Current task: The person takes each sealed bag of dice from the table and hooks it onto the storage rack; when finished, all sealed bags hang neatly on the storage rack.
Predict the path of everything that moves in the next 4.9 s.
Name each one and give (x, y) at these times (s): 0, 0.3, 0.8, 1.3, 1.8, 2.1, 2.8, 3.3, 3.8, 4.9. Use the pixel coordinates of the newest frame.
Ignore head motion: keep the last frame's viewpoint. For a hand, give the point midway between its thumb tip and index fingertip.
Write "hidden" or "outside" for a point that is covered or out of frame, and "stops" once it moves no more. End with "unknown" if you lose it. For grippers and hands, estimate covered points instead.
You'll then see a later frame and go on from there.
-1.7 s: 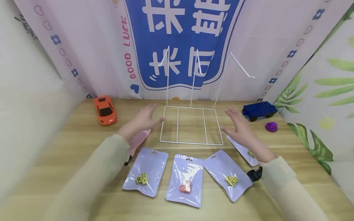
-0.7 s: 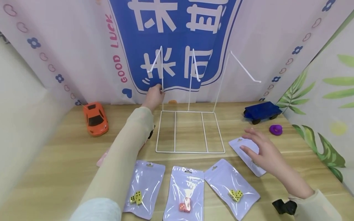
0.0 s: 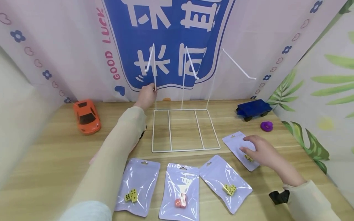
purple bag of yellow dice: (242, 151) (244, 150) (243, 152) (246, 151) (239, 134) (227, 119) (201, 101) (195, 97) (191, 84) (189, 72)
right hand: (236, 143) (243, 147) (241, 147) (247, 141) (241, 132) (229, 116) (205, 96) (199, 94) (195, 83) (192, 75)

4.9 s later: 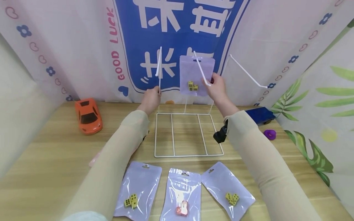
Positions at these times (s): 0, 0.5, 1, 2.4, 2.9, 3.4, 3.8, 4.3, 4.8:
purple bag of yellow dice: (228, 192) (228, 192) (228, 192) (230, 192) (226, 175) (219, 128) (209, 104) (202, 101) (197, 86)
right hand: (199, 80) (211, 103) (213, 160) (220, 167) (227, 158) (224, 113) (217, 87) (207, 84) (203, 73)

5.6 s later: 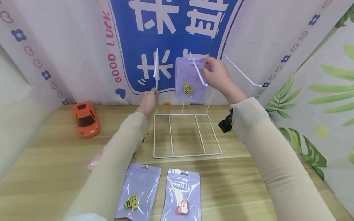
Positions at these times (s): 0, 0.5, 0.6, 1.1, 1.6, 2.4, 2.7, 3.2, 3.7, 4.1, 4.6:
purple bag of red dice: (182, 197) (182, 197) (182, 197) (182, 197) (182, 197) (183, 195) (192, 181) (201, 142) (204, 106) (201, 105) (197, 93)
right hand: (197, 67) (203, 75) (206, 81) (200, 133) (187, 177) (187, 177) (196, 164) (208, 129) (213, 93) (209, 90) (204, 82)

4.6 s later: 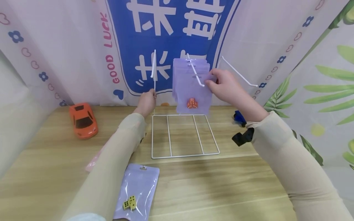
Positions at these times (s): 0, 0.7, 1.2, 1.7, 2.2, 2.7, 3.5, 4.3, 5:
purple bag of red dice: (194, 93) (191, 86) (190, 84) (194, 84) stops
purple bag of yellow dice: (137, 193) (137, 193) (137, 193) (137, 193) (137, 193) (137, 193) (137, 193) (133, 195) (147, 178)
left hand: (151, 96) (151, 96) (151, 96) (151, 96) (151, 97) (151, 97) (137, 130) (129, 174) (141, 160)
right hand: (201, 82) (197, 73) (198, 75) (212, 100) (208, 99) (204, 97) stops

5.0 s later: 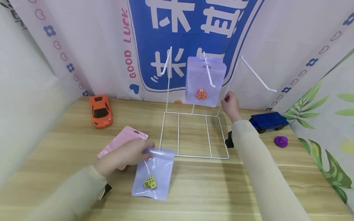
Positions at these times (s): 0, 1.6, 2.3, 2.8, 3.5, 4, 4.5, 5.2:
purple bag of yellow dice: (153, 174) (209, 108) (207, 87) (207, 85) stops
pink bag of yellow dice: (122, 144) (122, 144) (122, 144) (122, 144) (122, 144) (126, 148) (136, 146) (188, 123)
left hand: (149, 155) (198, 89) (193, 75) (184, 78) (137, 122) (124, 133) (137, 128) (167, 111)

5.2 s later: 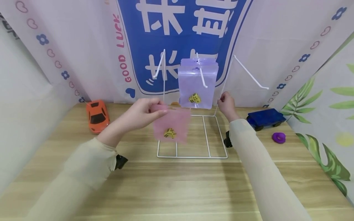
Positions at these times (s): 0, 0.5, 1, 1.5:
pink bag of yellow dice: (171, 124) (200, 112) (203, 111) hidden
left hand: (162, 113) (188, 93) (193, 91) unknown

